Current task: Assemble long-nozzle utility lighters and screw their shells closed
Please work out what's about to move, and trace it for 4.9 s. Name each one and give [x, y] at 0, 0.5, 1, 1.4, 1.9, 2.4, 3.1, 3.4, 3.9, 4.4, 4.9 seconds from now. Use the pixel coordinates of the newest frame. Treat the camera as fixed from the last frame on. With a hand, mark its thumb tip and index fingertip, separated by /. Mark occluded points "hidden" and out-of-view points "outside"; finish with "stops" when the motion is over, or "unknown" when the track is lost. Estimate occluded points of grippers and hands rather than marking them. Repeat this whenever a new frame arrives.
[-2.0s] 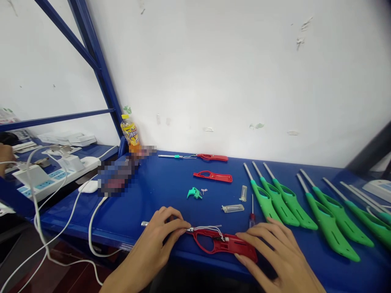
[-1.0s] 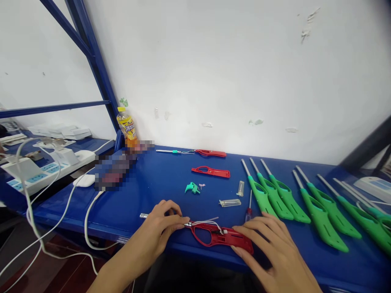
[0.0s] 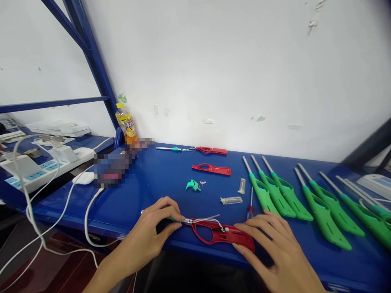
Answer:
green plastic trigger: [190, 185] [190, 185] [190, 185] [190, 185] [190, 185] [190, 185] [190, 185] [190, 185] [190, 185] [189, 182] [209, 229]
left hand: [180, 220]/[183, 226] [183, 220]/[182, 231] [184, 219]/[193, 217] [194, 221]/[203, 218] [193, 218]/[200, 220] [194, 219]/[205, 220] [195, 219]/[204, 224] [195, 219]/[202, 222] [194, 220]/[201, 214] [185, 181]/[188, 179] [199, 223]/[207, 226]
right hand: [239, 244]/[236, 228] [239, 243]/[235, 228] [232, 234]/[227, 227] [228, 232]/[224, 227] [228, 229]/[225, 232] [230, 231]/[226, 233] [230, 233]/[225, 233] [228, 236]/[224, 236] [228, 236]/[226, 237] [231, 237]/[224, 236] [231, 235]/[223, 234]

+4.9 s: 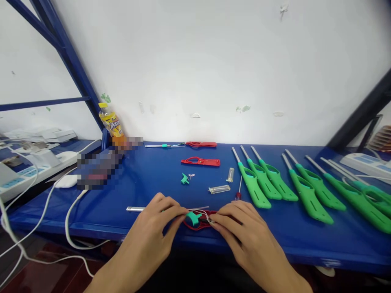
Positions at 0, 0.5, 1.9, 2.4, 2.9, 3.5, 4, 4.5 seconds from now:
left hand: [184, 213]/[193, 216] [187, 212]/[199, 214] [185, 210]/[200, 213] [187, 211]/[201, 212] [181, 212]/[199, 213] [198, 222]/[201, 216] stops

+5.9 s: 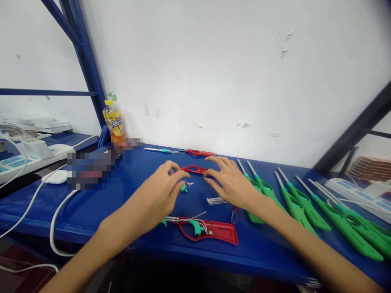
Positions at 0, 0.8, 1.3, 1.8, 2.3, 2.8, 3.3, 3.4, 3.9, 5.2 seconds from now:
green plastic trigger: [184, 188] [183, 188] [175, 184] hidden hidden hidden hidden hidden hidden hidden
clear lighter fuel tank: [217, 200] [217, 200] [208, 195] [209, 191] [209, 187] [211, 189] [212, 188] [212, 187] [214, 185] [216, 184]
small white valve lever: [189, 183] [189, 183] [189, 183] [190, 185] hidden hidden hidden hidden [201, 177] [207, 184]
left hand: [181, 185]/[188, 181] [179, 189]/[190, 185] [170, 184]/[177, 183] [171, 188]/[191, 184] [171, 183]/[177, 188] [176, 183]/[179, 190] [182, 183]/[183, 189] [184, 183]/[185, 188] [199, 176]/[203, 179] [208, 183]/[205, 190]
right hand: [209, 179]/[205, 178] [212, 202]/[211, 200] [202, 195]/[203, 196] [204, 188]/[203, 192] [204, 189]/[203, 187] [204, 191]/[204, 190] [205, 190]/[206, 188] [206, 189]/[204, 185] [207, 186]/[206, 184] [210, 183]/[209, 184]

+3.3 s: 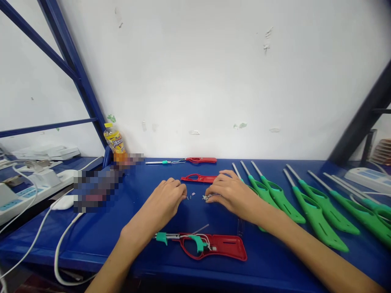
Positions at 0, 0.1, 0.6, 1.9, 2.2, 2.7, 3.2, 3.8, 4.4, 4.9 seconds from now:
clear lighter fuel tank: [213, 197] [212, 195] [213, 193] [214, 192] [214, 190] [214, 192] [214, 198] [226, 210] [221, 220] [222, 221]
small white valve lever: hidden hidden [198, 187] [204, 194] [204, 193] [205, 194] [207, 199] [218, 212] hidden hidden
left hand: [182, 194]/[184, 200] [184, 194]/[187, 199] [196, 186]/[201, 188] [205, 193]/[204, 200] [203, 192]/[203, 200] [205, 192]/[203, 199] [206, 197]/[207, 205] [205, 229]/[206, 231] [204, 224]/[209, 231] [207, 221]/[209, 232]
right hand: [207, 199]/[207, 197] [207, 198]/[205, 194] [206, 196]/[206, 193] [209, 192]/[209, 193] [209, 190]/[208, 192] [209, 193]/[209, 194] [209, 197]/[211, 202] [218, 220]/[220, 217] [213, 231]/[220, 229] [213, 229]/[221, 230]

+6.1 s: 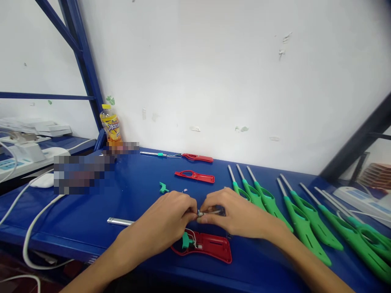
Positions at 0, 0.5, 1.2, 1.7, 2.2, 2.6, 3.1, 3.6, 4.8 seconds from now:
red lighter shell with metal nozzle: [198, 243] [198, 243] [202, 243] [201, 242] [201, 243] [201, 242] [201, 242] [201, 243] [200, 229]
clear lighter fuel tank: [210, 213] [209, 203] [212, 201] [211, 203] [210, 203] [210, 201] [211, 201] [212, 200] [212, 216]
left hand: [190, 212]/[193, 227] [191, 209]/[190, 219] [188, 203]/[189, 216] [187, 204]/[189, 215] [185, 205]/[188, 216] [188, 203]/[191, 214] [189, 200]/[191, 211] [191, 199]/[192, 210] [170, 226]/[180, 226]
right hand: [198, 219]/[201, 224] [201, 208]/[198, 208] [202, 206]/[196, 206] [201, 207]/[196, 206] [201, 208]/[197, 209] [201, 206]/[197, 207] [203, 204]/[198, 205] [203, 202]/[197, 205] [206, 220]/[204, 221]

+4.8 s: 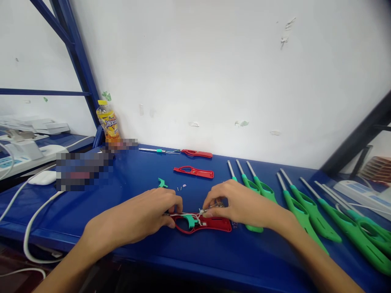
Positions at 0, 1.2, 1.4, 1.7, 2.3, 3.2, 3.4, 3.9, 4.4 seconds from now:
clear lighter fuel tank: [211, 210] [212, 217] stops
left hand: [169, 221]/[178, 220] [155, 213]/[166, 217] [156, 213]/[166, 218] [154, 213]/[167, 217] [167, 212]/[180, 217] [177, 209]/[182, 220] [174, 205]/[179, 217] [166, 207]/[178, 217] [168, 208]/[178, 219]
right hand: [205, 214]/[203, 215] [205, 224]/[209, 223] [205, 225]/[211, 224] [204, 227]/[211, 224] [204, 227]/[212, 225] [203, 224]/[212, 224] stops

